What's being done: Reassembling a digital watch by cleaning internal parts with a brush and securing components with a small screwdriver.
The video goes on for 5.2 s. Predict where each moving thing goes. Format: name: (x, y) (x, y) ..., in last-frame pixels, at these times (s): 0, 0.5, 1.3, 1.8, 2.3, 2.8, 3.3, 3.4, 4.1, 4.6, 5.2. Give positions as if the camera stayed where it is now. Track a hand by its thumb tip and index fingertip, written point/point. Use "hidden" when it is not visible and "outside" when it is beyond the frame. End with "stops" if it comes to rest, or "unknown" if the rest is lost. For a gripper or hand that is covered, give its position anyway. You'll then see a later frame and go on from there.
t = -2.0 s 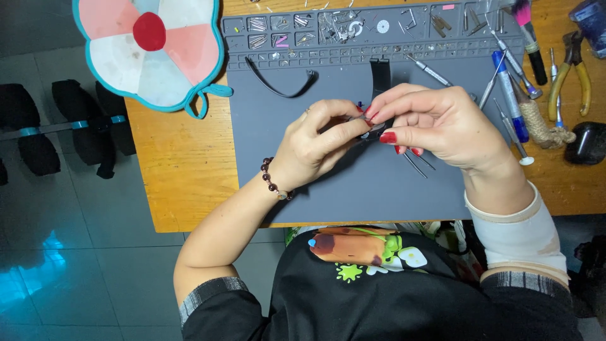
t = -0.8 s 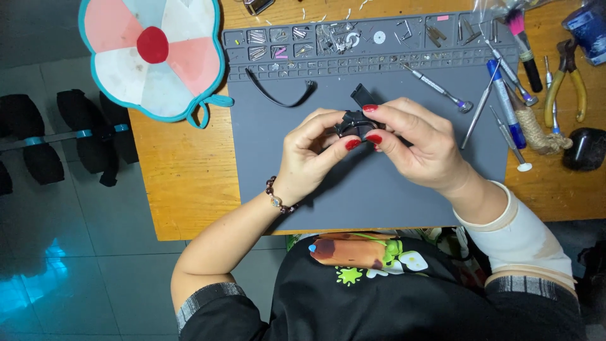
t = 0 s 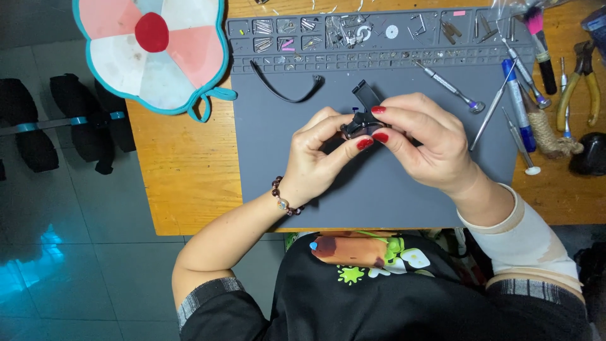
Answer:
black digital watch: (362, 124) (340, 99) (348, 108) (344, 102) (357, 110) (368, 122) (371, 134) (367, 133) stops
left hand: (366, 139)/(364, 121) (342, 112)/(334, 91) (352, 121)/(343, 101) (350, 115)/(340, 94) (346, 119)/(347, 100) (367, 133)/(360, 113) (368, 143)/(364, 129) (366, 141)/(364, 125) stops
right hand: (379, 125)/(375, 109) (373, 122)/(375, 113) (374, 116)/(372, 110) (376, 115)/(376, 117) (400, 113)/(397, 112) (408, 113)/(412, 106) (395, 132)/(400, 124) (389, 137)/(394, 129) (381, 129)/(384, 128) (384, 127)/(386, 128) (382, 131)/(386, 131)

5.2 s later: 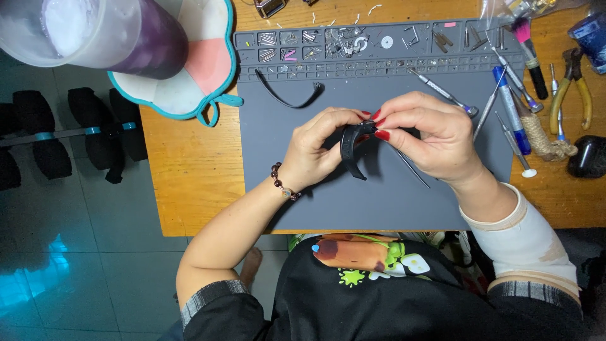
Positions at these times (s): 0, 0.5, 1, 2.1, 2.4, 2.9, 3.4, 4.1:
black digital watch: (361, 130) (361, 124) (358, 127) (392, 106) (352, 115) (316, 116) (328, 139) (344, 169)
left hand: (362, 136)/(362, 121) (362, 135)/(358, 116) (361, 136)/(357, 118) (366, 144)/(364, 117) (343, 126)/(348, 106) (303, 107)/(326, 110) (318, 131)/(340, 136) (346, 157)/(348, 171)
right hand: (377, 129)/(381, 129) (378, 122)/(378, 113) (372, 126)/(367, 122) (397, 119)/(423, 97) (371, 132)/(379, 107) (360, 113)/(359, 117) (363, 118)/(359, 123) (385, 125)/(387, 118)

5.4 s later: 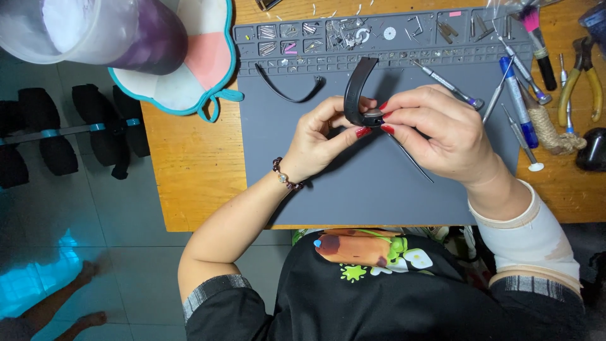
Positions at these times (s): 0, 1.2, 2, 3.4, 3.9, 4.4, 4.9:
left hand: (361, 131)/(363, 110) (358, 127)/(357, 111) (354, 123)/(355, 116) (352, 124)/(352, 120) (357, 126)/(355, 121) (345, 120)/(369, 106) (367, 140)/(367, 104)
right hand: (386, 123)/(387, 118) (371, 125)/(372, 107) (357, 134)/(371, 97) (362, 133)/(376, 103) (356, 135)/(373, 101) (360, 129)/(386, 94) (356, 127)/(398, 103)

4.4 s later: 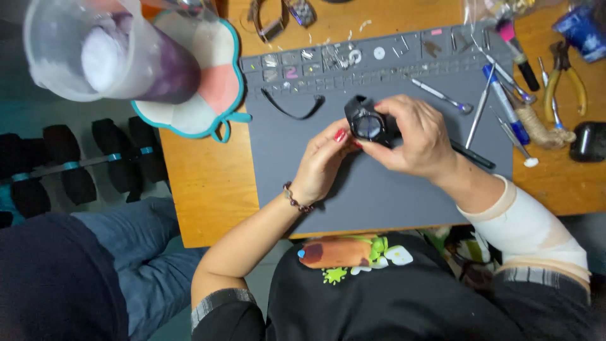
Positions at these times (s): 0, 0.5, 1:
black digital watch: (367, 124) (371, 123) (353, 119)
left hand: (344, 132)/(365, 118) (366, 149)/(364, 116) (351, 128)/(354, 105)
right hand: (358, 139)/(378, 106) (355, 137)/(389, 114) (352, 142)/(363, 105)

